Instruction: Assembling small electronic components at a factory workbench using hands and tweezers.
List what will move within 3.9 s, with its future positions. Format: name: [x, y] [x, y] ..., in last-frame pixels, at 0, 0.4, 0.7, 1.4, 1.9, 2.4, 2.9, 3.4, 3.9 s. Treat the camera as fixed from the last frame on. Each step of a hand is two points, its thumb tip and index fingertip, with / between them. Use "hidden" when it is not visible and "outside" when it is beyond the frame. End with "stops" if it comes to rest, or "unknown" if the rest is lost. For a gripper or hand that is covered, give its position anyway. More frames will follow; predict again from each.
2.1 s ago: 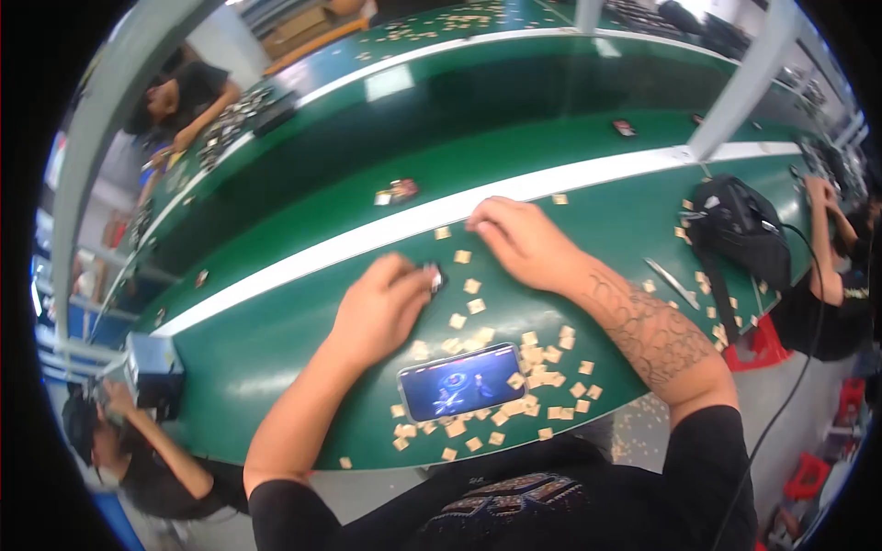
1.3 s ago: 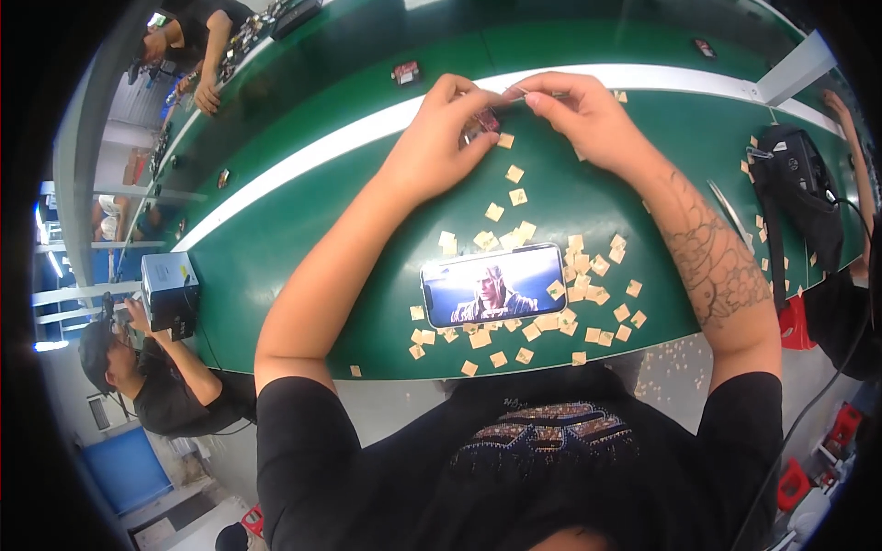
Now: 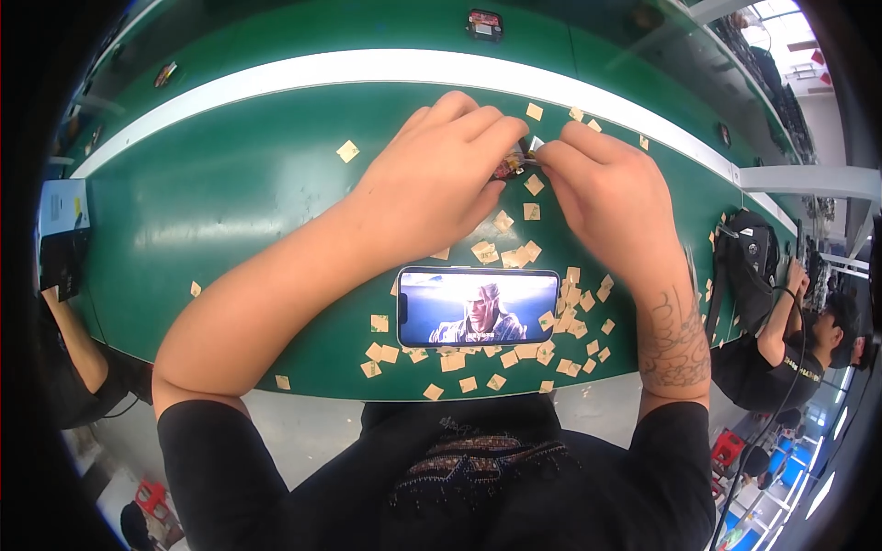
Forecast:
small black electronic module with battery: [511, 163] [500, 159] [493, 159] [491, 160] [486, 159] [484, 155] [487, 166] [496, 167] [491, 173]
metal tweezers: [535, 163] [563, 162] [549, 165] [536, 166] [563, 182] [566, 163] [551, 169] [569, 167] [540, 171]
left hand: [486, 184]/[524, 132] [476, 180]/[510, 137] [468, 179]/[507, 137] [468, 183]/[501, 134] [464, 183]/[494, 135] [465, 179]/[497, 131] [461, 185]/[492, 141] [463, 188]/[491, 166] [464, 190]/[496, 159]
right hand: [560, 174]/[553, 161] [545, 165]/[542, 149] [541, 172]/[534, 156] [528, 167]/[527, 156] [550, 181]/[543, 176] [531, 172]/[537, 147] [514, 179]/[518, 154] [538, 169]/[528, 151] [516, 171]/[503, 149]

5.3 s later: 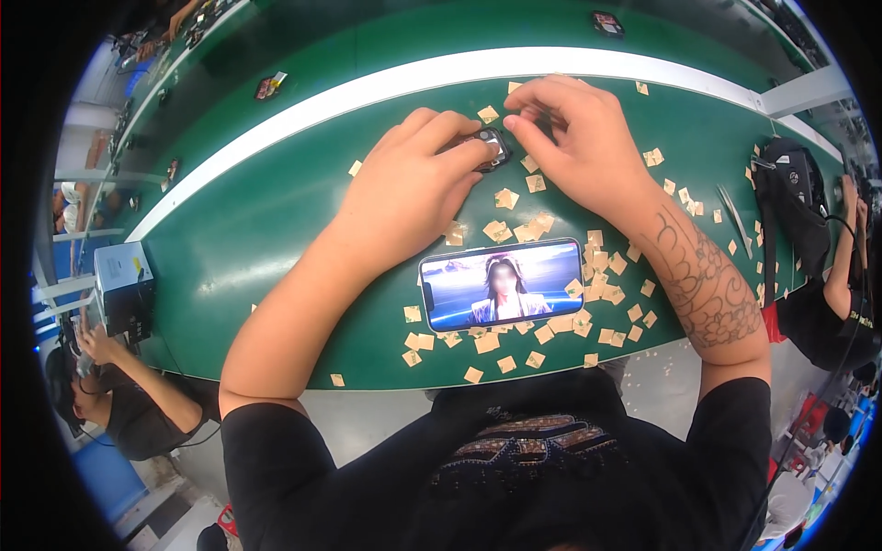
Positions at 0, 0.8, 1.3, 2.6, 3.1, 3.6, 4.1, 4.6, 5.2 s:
small black electronic module with battery: [488, 149] [458, 124] [606, 9] stops
small black electronic module with battery: [269, 87] [269, 87] hidden [423, 141] [413, 150] [409, 142] [441, 128] [437, 142] [441, 142]
metal tweezers: [549, 120] hidden hidden [502, 157] [494, 164] [521, 135] [543, 186] [534, 159] [540, 155]
left hand: [467, 175]/[492, 151] [445, 132]/[442, 114] [350, 49]/[338, 17] [462, 183]/[480, 123] [464, 186]/[482, 125] [458, 191]/[476, 120] [451, 193]/[470, 127] [459, 185]/[473, 118] [461, 194]/[468, 148]
right hand: [514, 121]/[517, 111] [509, 123]/[507, 99] [522, 99]/[511, 94] [524, 162]/[502, 151] [513, 164]/[503, 156] [515, 137]/[503, 130] [513, 192]/[513, 177] [504, 169]/[489, 139] [514, 159]/[500, 139]

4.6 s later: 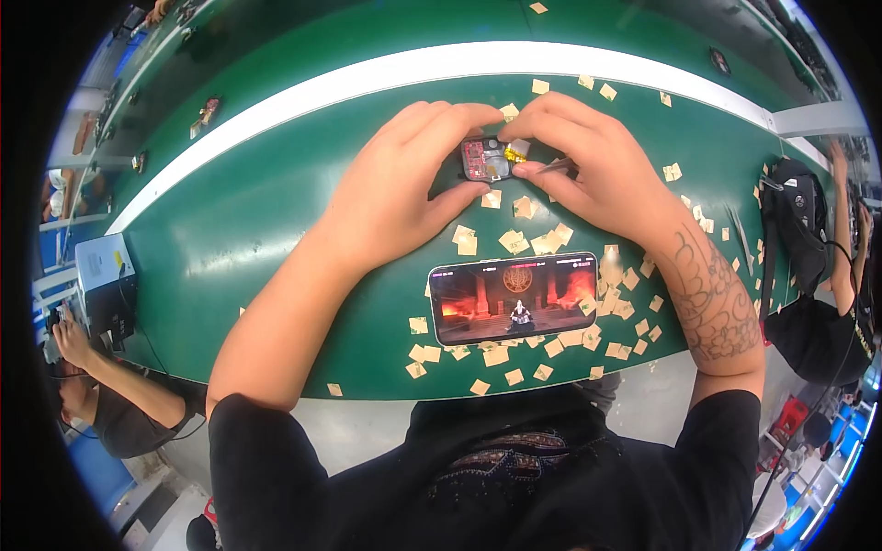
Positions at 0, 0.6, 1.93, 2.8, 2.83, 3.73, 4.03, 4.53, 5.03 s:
small black electronic module with battery: [487, 158] [489, 160] [492, 164] [484, 168] [483, 168] [495, 177] [498, 166] [542, 149] [460, 10]
metal tweezers: [555, 165] [562, 161] [566, 162] [555, 163] [554, 162] [519, 168] [550, 167] hidden hidden
left hand: [471, 186]/[495, 116] [474, 196]/[487, 149] [481, 200]/[492, 173] [486, 193]/[492, 151] [485, 193]/[490, 151] [477, 195]/[487, 150] [476, 194]/[484, 149] [474, 169]/[475, 140] [435, 24]/[430, 8]
right hand: [521, 173]/[509, 140] [533, 163]/[521, 140] [535, 164]/[513, 139] [525, 165]/[515, 148] [523, 166]/[513, 149] [514, 167]/[502, 158] [516, 161]/[516, 135] [501, 159]/[499, 141] [539, 110]/[537, 100]

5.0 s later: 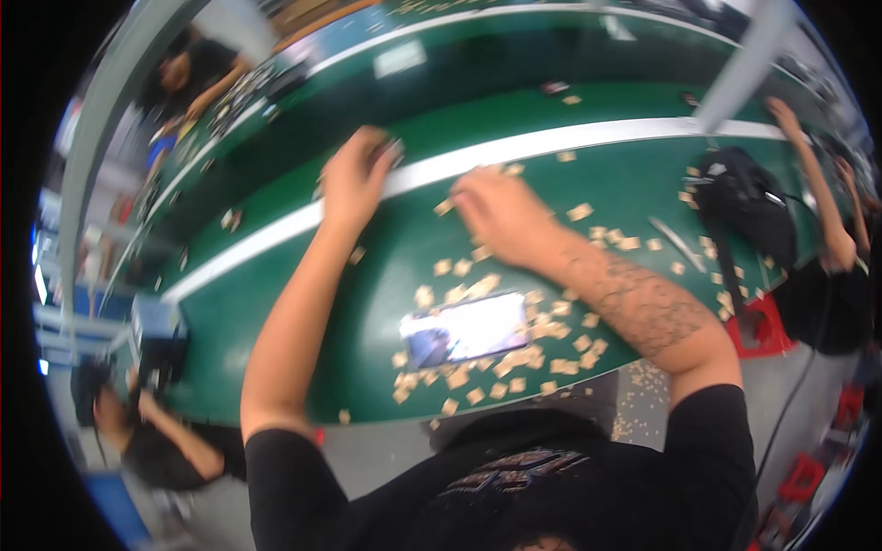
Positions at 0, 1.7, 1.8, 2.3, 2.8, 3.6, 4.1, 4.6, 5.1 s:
metal tweezers: hidden [437, 228] [443, 230] [452, 240] [466, 226] [484, 238] [482, 225] [478, 225] [478, 218]
left hand: [390, 156]/[384, 144] [423, 255]/[425, 207] [426, 250]/[425, 207] [439, 257]/[433, 220] [436, 256]/[428, 219] [425, 257]/[426, 215] [430, 258]/[430, 219] [431, 259]/[432, 229] [432, 258]/[432, 229]
right hand: [459, 202]/[458, 196] [451, 230]/[434, 224] [458, 232]/[444, 224] [476, 243]/[462, 234] [465, 228]/[461, 223] [473, 242]/[470, 237] [464, 232]/[460, 219] [467, 230]/[456, 220] [459, 222]/[454, 215]

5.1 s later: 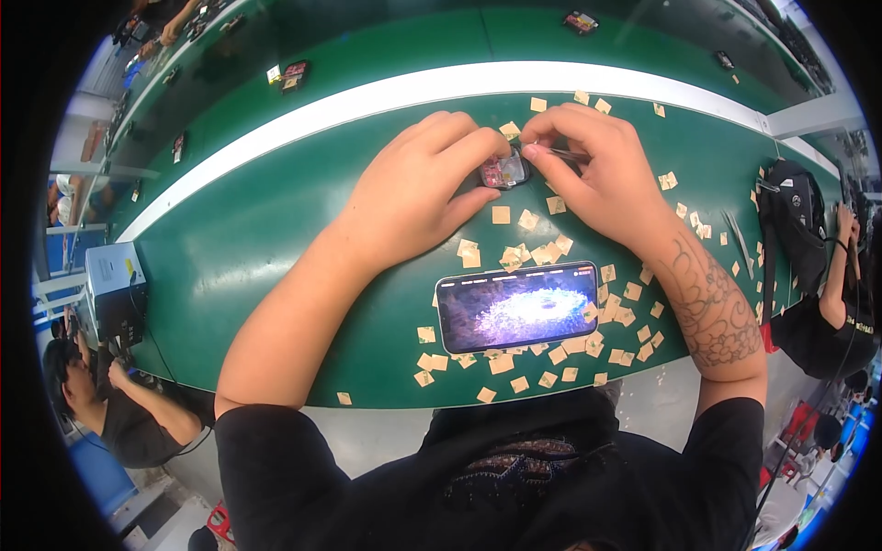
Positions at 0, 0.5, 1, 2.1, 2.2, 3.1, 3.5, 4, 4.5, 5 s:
small black electronic module with battery: [503, 169] [508, 173] [504, 172] [497, 180] [495, 175] [507, 181] [515, 175] [539, 165] [393, 59] [401, 44]
small black electronic module with battery: [294, 76] [294, 76] [294, 76] [294, 76] [294, 76] [294, 76] [294, 76] [294, 76] [294, 76] [471, 27]
metal tweezers: [562, 154] [575, 161] [583, 159] [556, 172] [558, 168] [540, 179] [552, 179] hidden hidden hidden
left hand: [483, 193]/[497, 155] [482, 198]/[500, 173] [487, 201]/[502, 178] [488, 202]/[503, 166] [488, 201]/[500, 157] [491, 202]/[496, 153] [483, 203]/[495, 157] [498, 192]/[505, 135] [381, 74]/[373, 59] [452, 51]/[465, 11]
right hand: [535, 153]/[530, 143] [550, 167]/[533, 151] [548, 177]/[541, 159] [530, 172]/[522, 158] [528, 174]/[520, 156] [534, 180]/[521, 162] [539, 185]/[514, 151] [527, 163]/[521, 143] [550, 131]/[547, 111] [557, 109]/[544, 97]

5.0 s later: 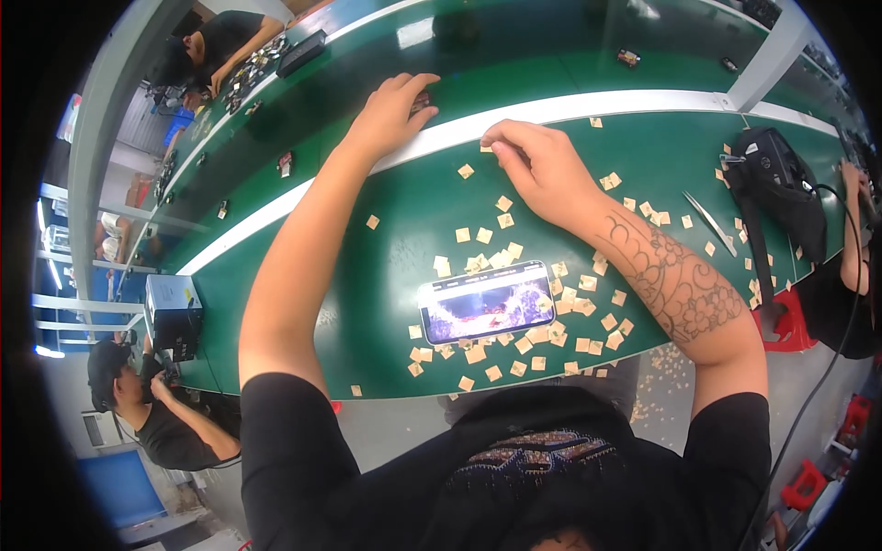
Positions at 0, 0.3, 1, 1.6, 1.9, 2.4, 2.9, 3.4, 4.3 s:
small black electronic module with battery: [419, 103] [443, 125] [426, 199] [432, 203] [435, 205] [432, 209] [433, 204] [435, 206] [441, 203]
metal tweezers: hidden hidden [464, 205] [484, 208] [484, 211] [507, 193] [507, 198] [507, 196] [506, 189]
left hand: [432, 117]/[436, 82] [465, 135]/[463, 100] [459, 222]/[465, 181] [464, 231]/[465, 187] [466, 234]/[466, 190] [466, 232]/[463, 190] [461, 232]/[457, 188] [459, 233]/[457, 198] [458, 236]/[458, 213]
right hand: [498, 147]/[487, 141] [505, 142]/[493, 138] [471, 203]/[456, 202] [503, 207]/[483, 204] [499, 209]/[485, 198] [493, 200]/[488, 190] [493, 218]/[479, 195] [490, 217]/[487, 192] [491, 197]/[482, 188]

